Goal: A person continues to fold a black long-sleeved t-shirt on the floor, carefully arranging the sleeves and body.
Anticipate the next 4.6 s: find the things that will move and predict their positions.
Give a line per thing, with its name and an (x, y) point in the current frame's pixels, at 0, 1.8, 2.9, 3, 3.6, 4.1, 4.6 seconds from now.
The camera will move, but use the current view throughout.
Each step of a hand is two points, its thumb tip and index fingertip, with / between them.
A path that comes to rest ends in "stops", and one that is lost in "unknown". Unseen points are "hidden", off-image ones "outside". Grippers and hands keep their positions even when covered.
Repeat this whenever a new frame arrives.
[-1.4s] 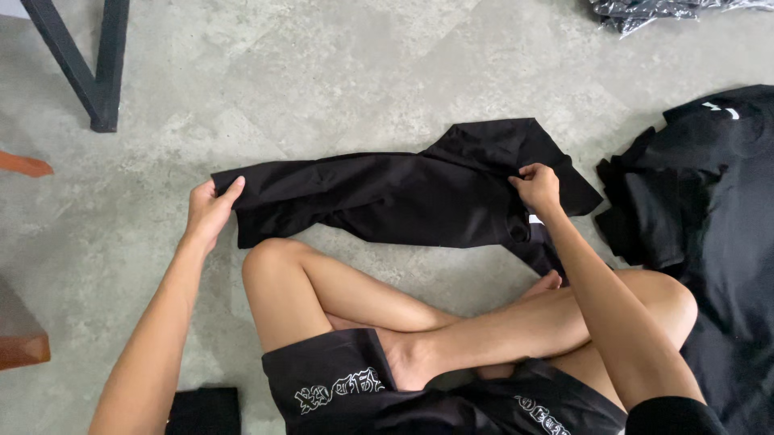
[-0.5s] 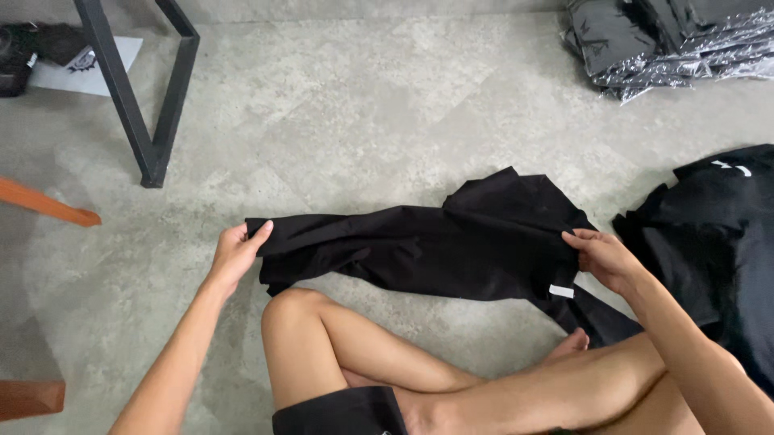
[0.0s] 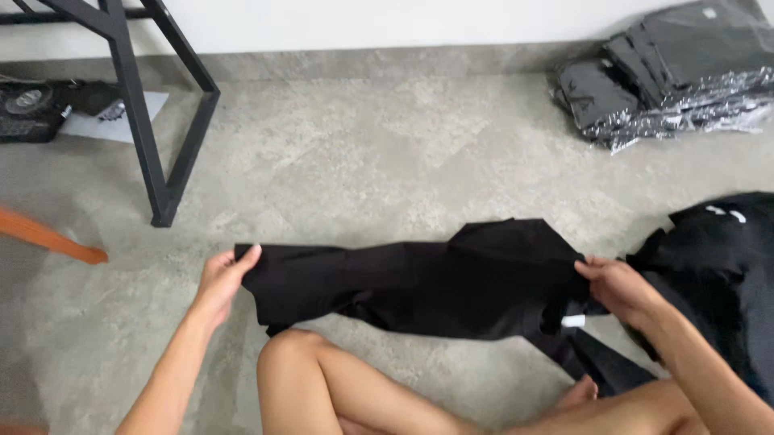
black long-sleeved t-shirt with yellow print: (423, 288) hidden (445, 243) stops

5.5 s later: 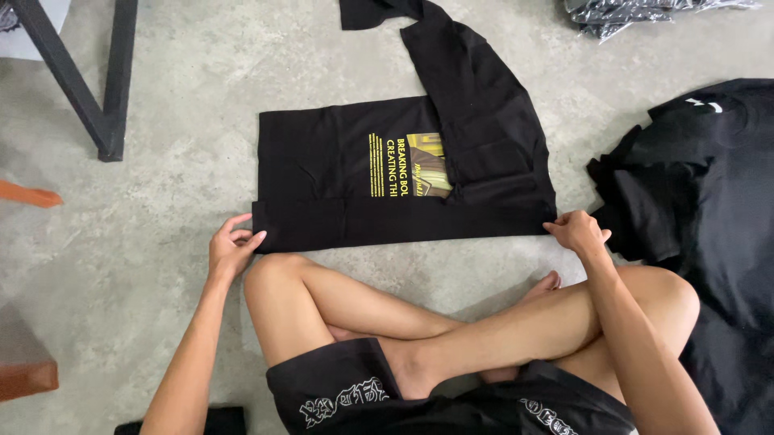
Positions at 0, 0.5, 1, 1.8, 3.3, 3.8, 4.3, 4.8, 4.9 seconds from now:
left hand: (264, 232)/(251, 214) (260, 208)/(250, 204) (262, 196)/(255, 197) (271, 208)/(259, 203) (271, 235)/(269, 211) (253, 224)/(232, 206) (268, 225)/(252, 204) (272, 213)/(264, 211) (270, 212)/(262, 211)
right hand: (548, 226)/(554, 225) (546, 177)/(550, 178) (525, 164)/(529, 165) (549, 164)/(551, 160) (546, 229)/(554, 225) (530, 186)/(535, 185) (534, 174)/(540, 177) (536, 179)/(540, 184) (540, 177)/(543, 184)

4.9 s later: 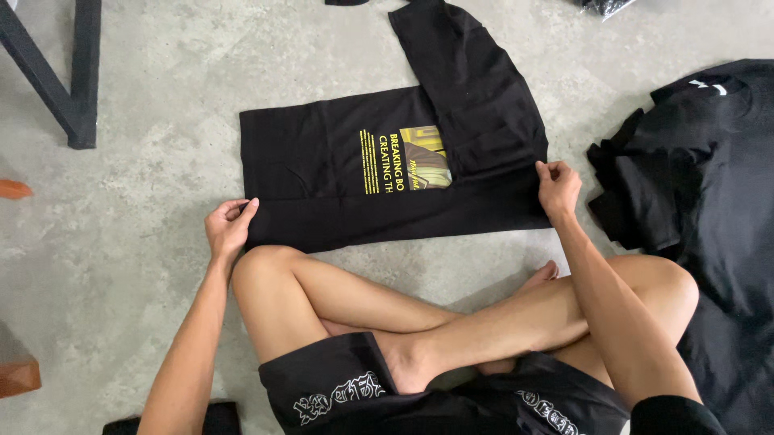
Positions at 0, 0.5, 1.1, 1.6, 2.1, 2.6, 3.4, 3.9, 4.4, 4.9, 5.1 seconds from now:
black long-sleeved t-shirt with yellow print: (404, 158) (402, 157) (404, 157) (404, 159) (411, 153) (403, 157) (411, 158) (413, 162) (424, 161) (412, 162) (408, 161)
left hand: (259, 201)/(250, 200) (279, 206)/(269, 197) (357, 246)/(355, 233) (356, 236)/(346, 232) (528, 172)/(546, 155) (539, 156)/(531, 145) (484, 164)/(489, 126) (362, 86)/(366, 69) (285, 91)/(311, 101) (295, 243)/(286, 223) (306, 236)/(284, 220)
right hand: (539, 162)/(542, 169) (463, 220)/(470, 217) (398, 240)/(402, 236) (518, 218)/(521, 221) (509, 216)/(515, 216) (505, 214)/(514, 214) (495, 196)/(522, 201) (491, 196)/(524, 199) (498, 199)/(529, 206) (512, 198)/(512, 214) (515, 200)/(511, 212)

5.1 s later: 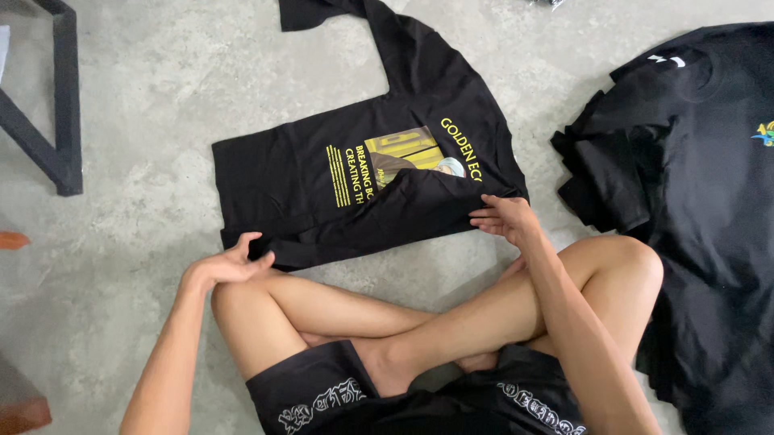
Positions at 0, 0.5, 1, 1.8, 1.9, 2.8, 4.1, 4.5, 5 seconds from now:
left hand: (279, 252)/(261, 238) (264, 227)/(249, 201) (259, 252)/(241, 229) (407, 166)/(396, 174) (406, 162)/(398, 172) (417, 228)/(421, 193) (431, 187)/(429, 180) (436, 209)/(434, 174) (381, 229)/(375, 190)
right hand: (483, 195)/(483, 207) (479, 195)/(487, 201) (471, 211)/(484, 213) (481, 206)/(489, 214) (480, 207)/(488, 215) (505, 193)/(509, 201) (443, 210)/(442, 199) (451, 219)/(492, 185) (451, 216)/(477, 183)

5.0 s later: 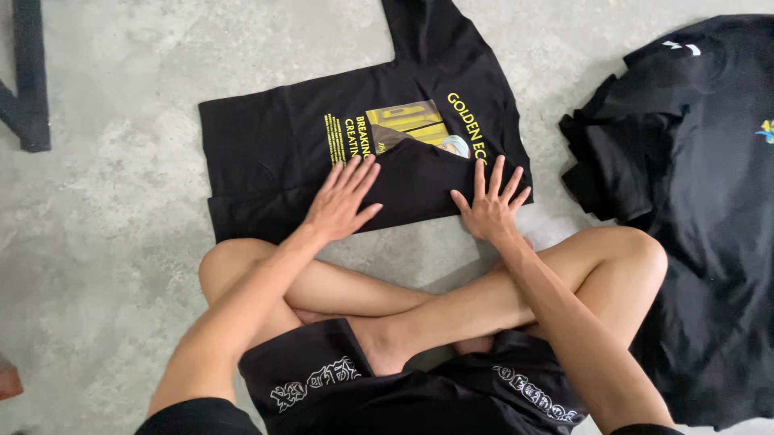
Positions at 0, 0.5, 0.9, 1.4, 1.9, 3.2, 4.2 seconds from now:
left hand: (380, 206)/(375, 164) (283, 200)/(277, 192) (272, 196)/(259, 197) (267, 196)/(257, 204) (227, 209)/(224, 213) (237, 203)/(216, 202) (268, 257)/(273, 200)
right hand: (451, 196)/(479, 163) (374, 189)/(362, 164) (372, 196)/(365, 162) (372, 197)/(362, 163) (370, 198)/(360, 164) (368, 199)/(361, 166) (355, 228)/(341, 228)

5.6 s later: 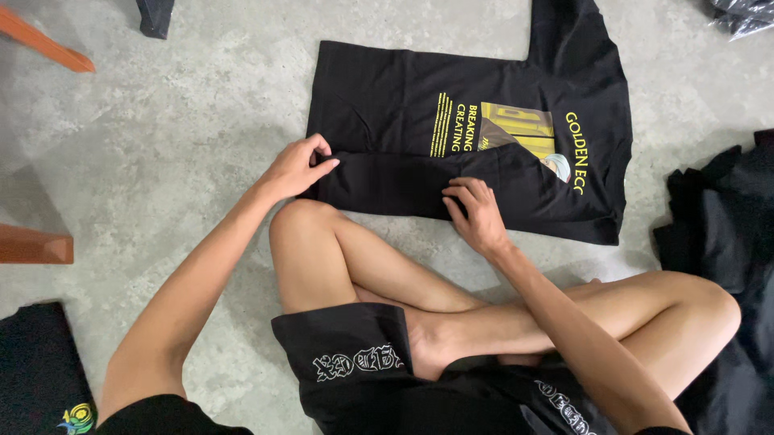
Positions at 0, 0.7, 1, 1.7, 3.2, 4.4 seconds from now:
left hand: (333, 166)/(326, 156) (326, 154)/(323, 135) (327, 152)/(323, 136) (331, 161)/(329, 148) (343, 190)/(351, 163) (421, 207)/(450, 174)
right hand: (445, 199)/(444, 194) (442, 159)/(447, 154) (441, 162)/(445, 158) (440, 164)/(447, 161) (458, 205)/(459, 202) (554, 170)/(585, 148)

